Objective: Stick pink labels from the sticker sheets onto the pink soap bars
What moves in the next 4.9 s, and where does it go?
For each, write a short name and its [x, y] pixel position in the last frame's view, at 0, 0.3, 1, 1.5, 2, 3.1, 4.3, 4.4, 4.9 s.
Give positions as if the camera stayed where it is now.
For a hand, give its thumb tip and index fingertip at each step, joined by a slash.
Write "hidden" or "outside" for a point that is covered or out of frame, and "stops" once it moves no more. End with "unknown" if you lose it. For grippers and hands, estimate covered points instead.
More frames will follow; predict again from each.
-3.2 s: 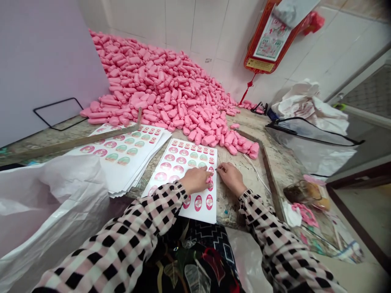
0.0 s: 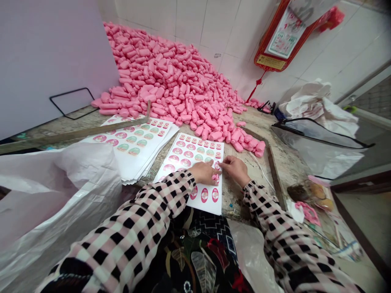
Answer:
pink soap bar: [215, 177] [215, 177] [181, 175] [172, 176] [171, 177] [175, 183] [243, 219] [256, 239] hidden
pink oval label: [218, 166] [218, 165] [190, 171] [170, 178] [170, 178] [175, 185] [244, 222] [253, 245] hidden
left hand: [219, 186]/[221, 174] [219, 186]/[222, 174] [176, 156]/[190, 164] [168, 159]/[181, 164] [165, 158]/[181, 164] [183, 183]/[188, 173] [216, 256]/[222, 214] [217, 253]/[225, 221] [221, 246]/[229, 229]
right hand: [220, 164]/[224, 166] [222, 162]/[225, 165] [198, 167]/[202, 169] [178, 173]/[184, 175] [176, 174]/[181, 176] [186, 182]/[189, 185] [244, 222]/[243, 218] [254, 244]/[255, 236] [279, 257]/[277, 245]

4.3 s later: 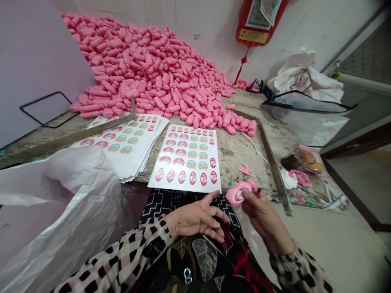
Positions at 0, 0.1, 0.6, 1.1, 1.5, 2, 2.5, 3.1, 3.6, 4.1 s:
pink soap bar: [241, 192] [255, 208] hidden hidden hidden hidden hidden hidden hidden hidden
pink oval label: [241, 195] [253, 213] hidden hidden hidden hidden hidden hidden hidden hidden
L-shaped metal bar: [272, 161] [272, 161] [272, 161] [272, 160] [283, 166] [277, 149] [272, 134] [268, 143] [292, 161] [282, 156]
left hand: [219, 227]/[222, 192] [219, 225]/[225, 198] [222, 218]/[229, 204] [220, 222]/[228, 205] [220, 221]/[229, 207] [227, 229]/[235, 214] [222, 237]/[231, 217] [224, 236]/[232, 217] [226, 231]/[235, 216] [227, 224]/[235, 212]
right hand: [241, 195]/[241, 192] [254, 212]/[254, 206] [277, 219]/[275, 210] [274, 190]/[280, 189] [296, 204]/[291, 199] unknown

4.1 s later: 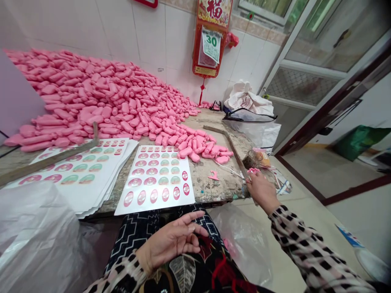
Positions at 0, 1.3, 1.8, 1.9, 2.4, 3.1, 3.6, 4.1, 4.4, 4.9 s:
pink soap bar: hidden hidden hidden hidden hidden hidden hidden [217, 164] [214, 166] [202, 160]
left hand: [195, 228]/[203, 216] [200, 223]/[208, 213] [201, 221]/[209, 212] [200, 221]/[207, 212] [202, 219]/[208, 211] [201, 222]/[208, 210] [200, 219]/[207, 210] [176, 211]/[182, 199] [165, 211]/[171, 200] [155, 207]/[164, 196]

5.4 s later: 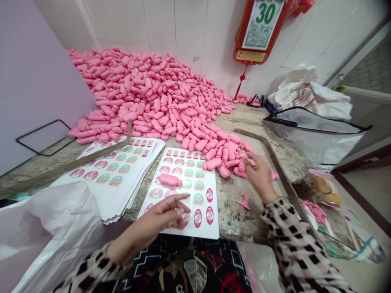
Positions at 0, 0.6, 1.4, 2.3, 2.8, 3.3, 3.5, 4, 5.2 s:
pink soap bar: [224, 171] [233, 176] [212, 175] [208, 184] [198, 177] [200, 180] [199, 180] [197, 211] [207, 212]
pink soap bar: hidden hidden [203, 169] [180, 183] stops
left hand: [184, 211]/[190, 197] [227, 167]/[221, 166] unknown
right hand: [245, 161]/[245, 153] [236, 160]/[240, 160] [211, 154]/[215, 146] [206, 159]/[208, 151] [194, 187]/[196, 171] [205, 185]/[202, 175] [209, 184]/[203, 175] [212, 204]/[206, 187] [216, 189]/[216, 191]

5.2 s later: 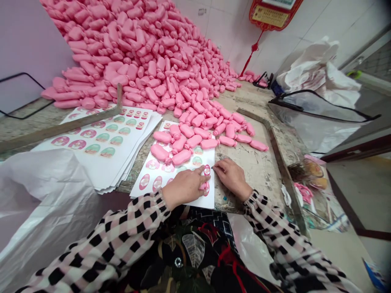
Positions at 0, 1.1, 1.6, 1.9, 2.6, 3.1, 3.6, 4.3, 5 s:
pink soap bar: [205, 187] [205, 188] [193, 184] [180, 181] [180, 182] [178, 187] [220, 194] hidden hidden
pink oval label: [207, 170] [206, 170] [209, 164] [186, 178] [179, 183] [178, 188] [219, 202] hidden hidden
pink soap bar: [181, 157] [181, 157] [181, 157] [181, 157] [181, 157] [181, 157] [181, 157] [190, 157] [202, 207]
left hand: [205, 191]/[210, 181] [208, 194]/[212, 181] [202, 187]/[205, 174] [177, 160]/[191, 166] [176, 162]/[192, 168] [191, 196]/[192, 181] [207, 228]/[213, 193] [191, 162]/[188, 155] [198, 210]/[204, 203]
right hand: [216, 167]/[215, 169] [211, 168]/[214, 172] [216, 163]/[218, 166] [196, 175]/[200, 177] [188, 180]/[192, 184] [202, 178]/[204, 177] [223, 192]/[221, 195] [237, 233]/[234, 224] [218, 186]/[217, 186]

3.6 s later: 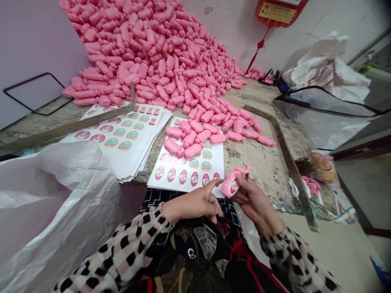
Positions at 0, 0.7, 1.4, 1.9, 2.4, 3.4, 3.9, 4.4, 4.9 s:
pink soap bar: [193, 150] [201, 150] [214, 195] [215, 204] [215, 203] [215, 202] [195, 183] stops
pink oval label: [216, 179] [216, 179] [216, 179] [216, 179] [217, 180] [222, 173] [203, 179] [196, 183] [196, 183]
left hand: [222, 212]/[224, 182] [202, 155]/[199, 149] [210, 199]/[216, 192] [210, 206]/[221, 191] [210, 204]/[223, 189] [211, 204]/[224, 190] [190, 163]/[201, 168] stops
right hand: [235, 181]/[232, 184] [247, 222]/[243, 214] [228, 178]/[227, 178] [226, 177]/[225, 178] [225, 180]/[224, 181] [226, 172]/[231, 176] [210, 179]/[214, 182] [203, 183]/[206, 185] [203, 182]/[205, 184]

